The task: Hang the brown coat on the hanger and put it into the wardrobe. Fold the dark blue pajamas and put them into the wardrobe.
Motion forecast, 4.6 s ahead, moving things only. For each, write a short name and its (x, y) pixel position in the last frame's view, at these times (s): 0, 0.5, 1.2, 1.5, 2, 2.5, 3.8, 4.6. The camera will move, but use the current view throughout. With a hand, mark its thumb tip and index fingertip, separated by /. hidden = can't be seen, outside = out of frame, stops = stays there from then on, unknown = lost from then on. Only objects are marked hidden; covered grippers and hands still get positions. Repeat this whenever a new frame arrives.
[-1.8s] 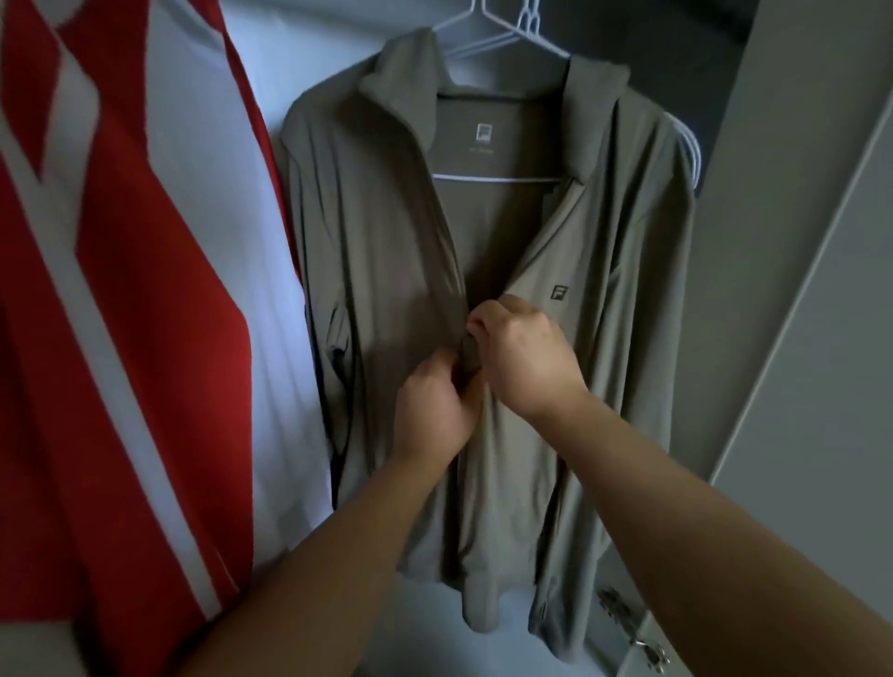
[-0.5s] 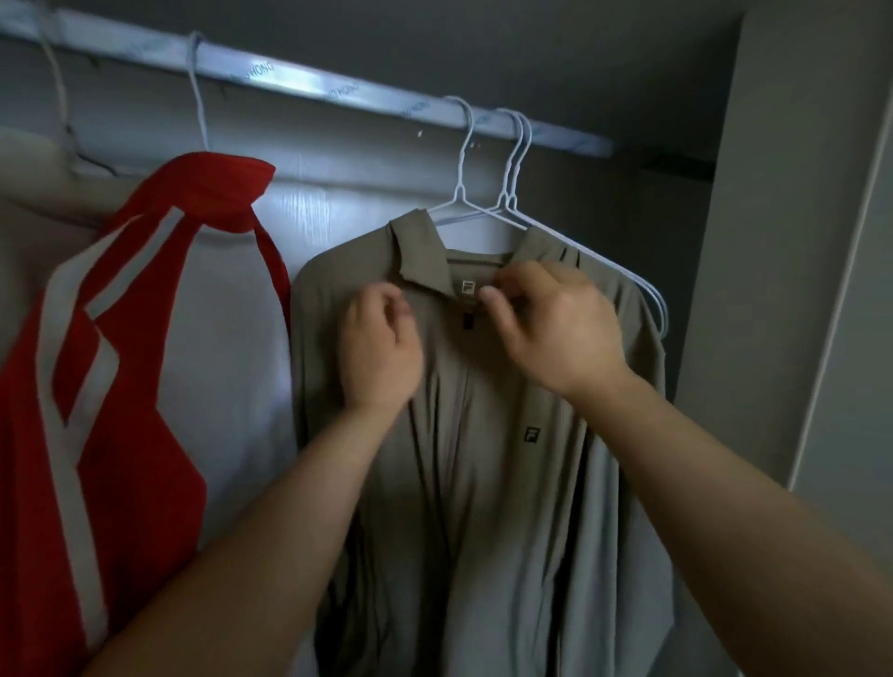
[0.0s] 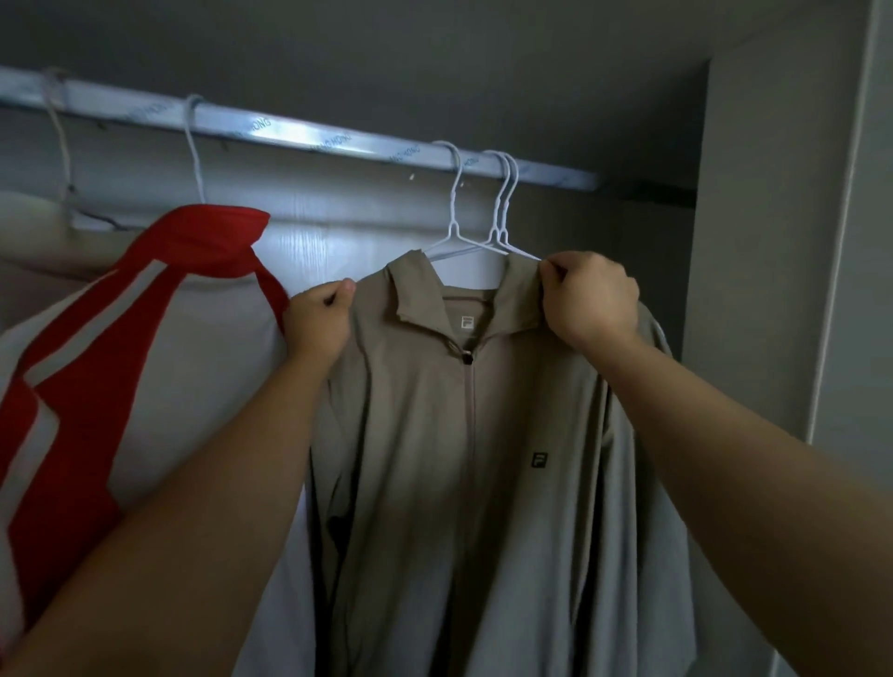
brown zip-up coat: (488, 475) (495, 472) (484, 488) (448, 519) (383, 567) (457, 544) (457, 544) hidden
white wire hanger: (453, 235) (460, 234) (446, 217) (408, 198) (345, 167) (344, 235) hidden hidden
pair of white wire hangers: (505, 240) (505, 240) (505, 240) (505, 240) (505, 240) (519, 298) (573, 238) hidden
left hand: (346, 285)/(344, 306) (310, 300)/(308, 332) (448, 221)/(452, 214) (449, 243)/(407, 275) (421, 217)/(412, 247) (525, 271)/(502, 264) (550, 186)/(521, 219) unknown
right hand: (549, 262)/(542, 274) (548, 255)/(558, 278) (565, 296)/(571, 325) (466, 331)/(469, 352) (436, 307)/(436, 351) (612, 317)/(622, 303) (692, 230)/(674, 259) unknown

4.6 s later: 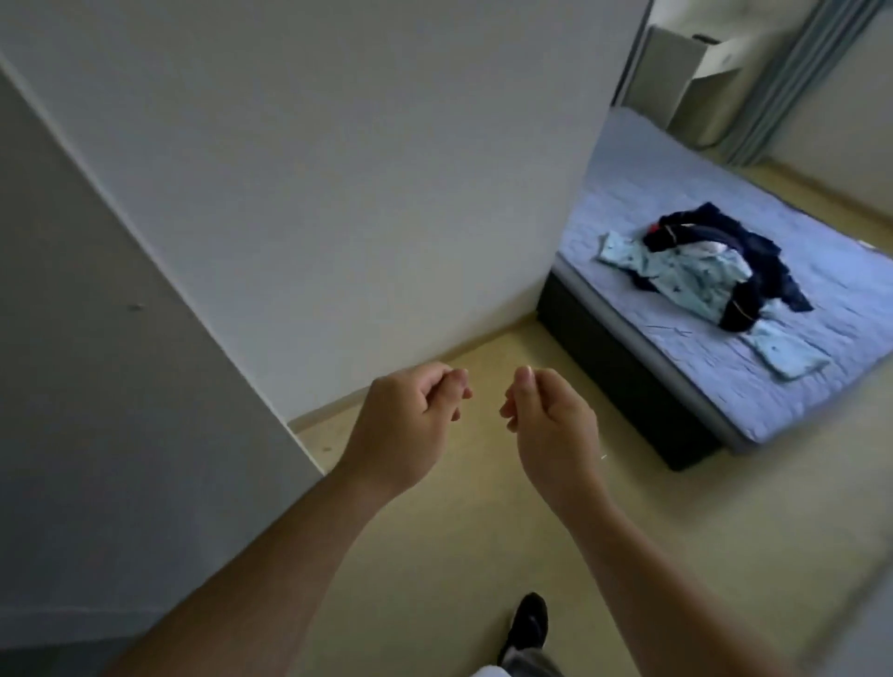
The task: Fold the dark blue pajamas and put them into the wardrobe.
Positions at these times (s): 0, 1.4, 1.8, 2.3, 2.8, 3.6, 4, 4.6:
dark blue pajama top: (719, 251) (719, 251) (719, 251) (713, 257) (782, 244) (864, 199) (838, 194) (853, 203)
left hand: (462, 370)/(469, 401) (878, 226)/(873, 231) (826, 266)/(822, 268) (772, 307)/(755, 305) (867, 237)/(849, 233) outside outside outside
right hand: (523, 370)/(506, 401) outside (891, 261)/(876, 268) (845, 287)/(837, 296) (885, 261)/(870, 266) outside outside outside

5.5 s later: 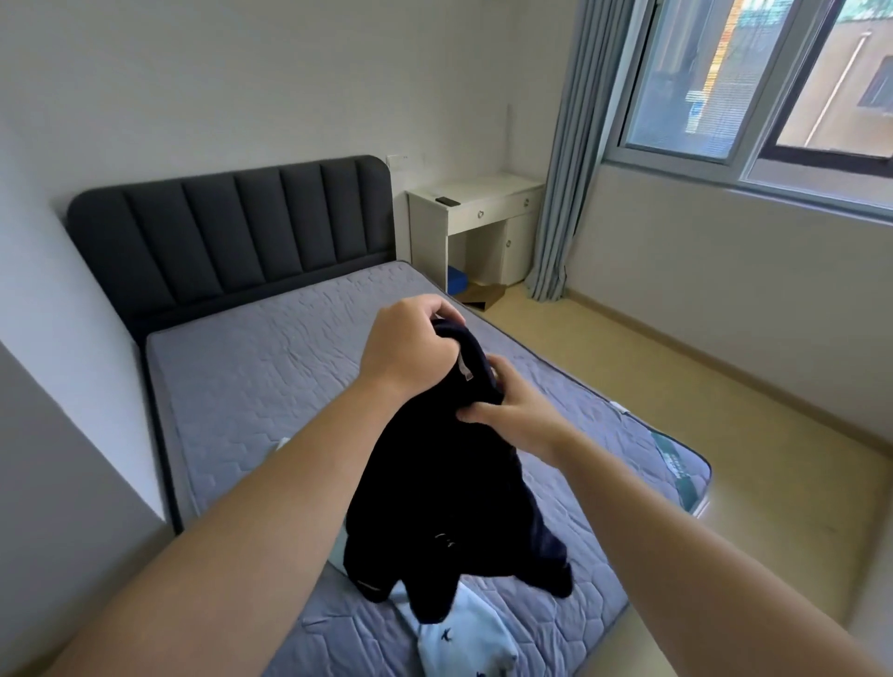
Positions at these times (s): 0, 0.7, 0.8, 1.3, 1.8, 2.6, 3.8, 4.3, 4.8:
dark blue pajama top: (446, 482) (437, 531) (446, 541) (443, 496) (465, 495) (462, 474) (517, 548) (551, 482) (530, 494)
left hand: (440, 337)/(464, 328) (334, 444)/(353, 420) (328, 464)/(357, 443) (354, 403)/(357, 411) (371, 443)/(333, 412) (334, 371)/(340, 378) (438, 439)/(430, 454) (473, 431)/(468, 443) (479, 432)/(467, 413)
right hand: (462, 416)/(459, 369) (528, 427)/(499, 435) (531, 428)/(514, 441) (573, 386)/(567, 400) (584, 431)/(589, 425) (603, 421)/(607, 413) (629, 424)/(632, 456) (570, 415)/(582, 421) (547, 406)/(553, 406)

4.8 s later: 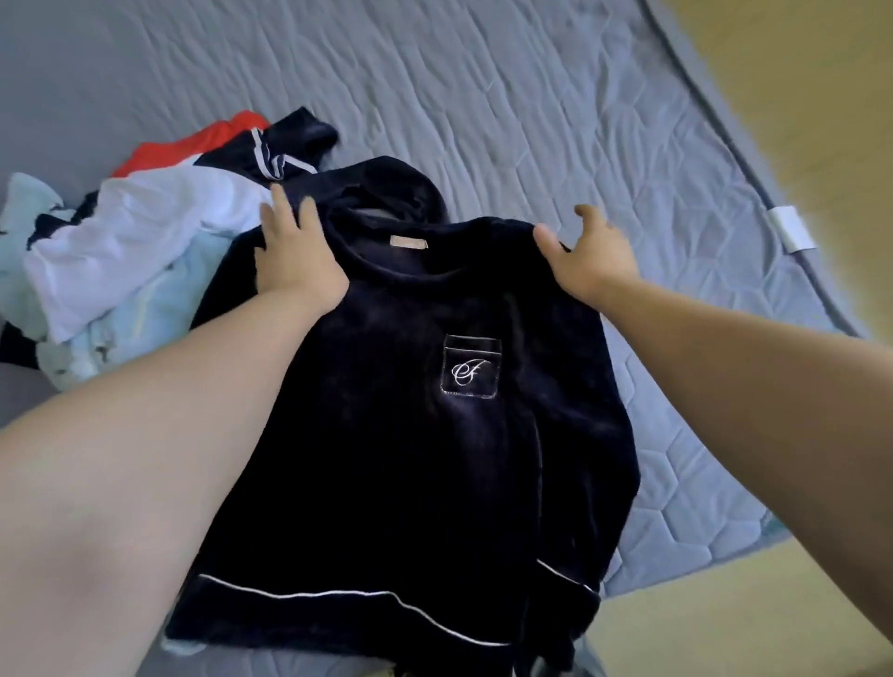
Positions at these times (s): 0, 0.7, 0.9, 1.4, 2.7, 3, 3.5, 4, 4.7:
dark blue pajama top: (405, 433) (389, 432) (380, 441) (359, 425) (361, 407) (367, 402) (369, 399) (461, 414) (523, 375)
left hand: (327, 266)/(305, 206) (548, 442)/(534, 448) (547, 434)/(551, 441) (498, 481)/(461, 471) (389, 461)/(399, 448) (402, 505)/(420, 480) (382, 441)/(385, 439) (550, 278)/(543, 274) (587, 280)/(565, 267)
right hand: (541, 224)/(576, 214) (617, 469)/(638, 456) (532, 534)/(518, 483) (519, 524)/(524, 515) (557, 385)/(545, 379) (561, 384)/(548, 377) (542, 392)/(535, 389) (596, 379)/(584, 381) (649, 317)/(638, 323)

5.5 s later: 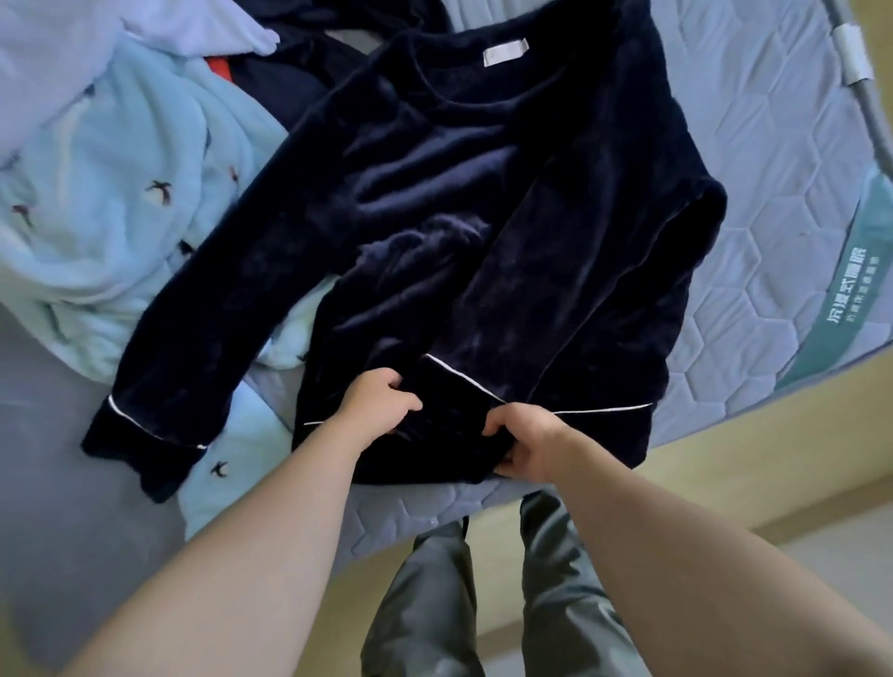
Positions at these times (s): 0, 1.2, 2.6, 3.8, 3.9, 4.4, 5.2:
dark blue pajama top: (488, 258) (523, 315) (480, 293) (536, 283) (532, 284) (533, 283) (533, 273)
left hand: (420, 404)/(410, 400) (421, 521)/(385, 512) (207, 385)/(189, 396) (368, 260)/(384, 258) (358, 271)/(371, 260) (399, 279)/(377, 290) (530, 413)/(485, 418)
right hand: (485, 438)/(478, 425) (757, 491)/(763, 485) (319, 392)/(332, 378) (592, 419)/(595, 427) (579, 413)/(586, 429) (597, 340)/(631, 351) (606, 407)/(622, 383)

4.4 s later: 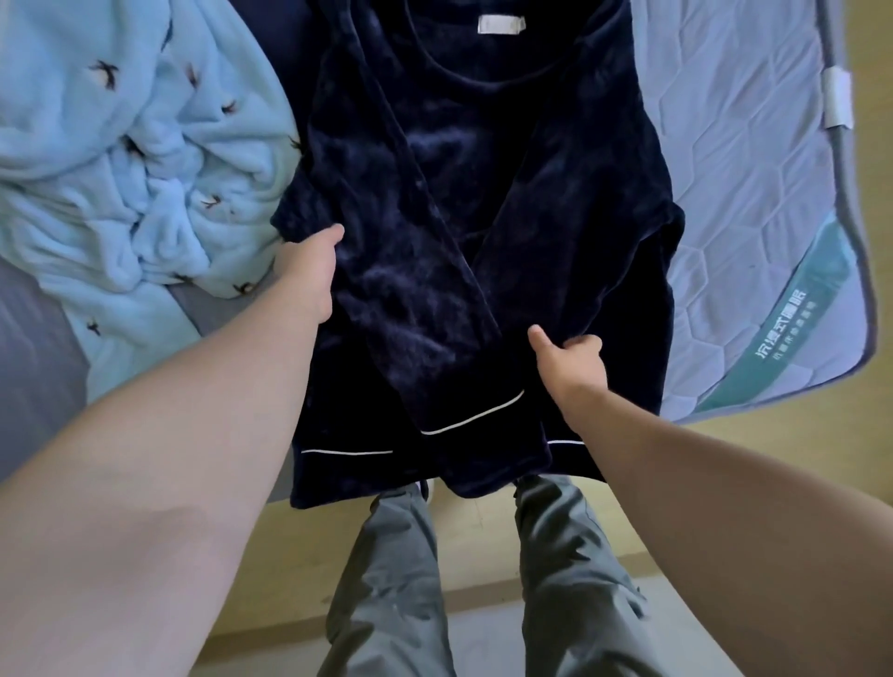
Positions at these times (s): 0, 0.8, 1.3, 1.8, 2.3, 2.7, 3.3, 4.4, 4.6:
dark blue pajama top: (481, 258) (485, 249) (486, 250) (492, 247) (491, 244) (492, 242) (488, 269) (489, 248) (488, 244)
left hand: (347, 225)/(328, 235) (454, 386)/(410, 384) (387, 66)/(338, 45) (338, 33)/(310, 25) (332, 40)/(311, 31) (313, 77)/(340, 49) (428, 354)/(420, 347) (460, 341)/(412, 341) (426, 351)/(401, 327)
right hand: (532, 327)/(564, 346) (527, 394)/(550, 376) (574, 93)/(628, 84) (681, 27)/(678, 15) (630, 17)/outside (677, 46)/(670, 23) (545, 290)/(568, 270) (572, 320)/(580, 320) (571, 313)/(580, 314)

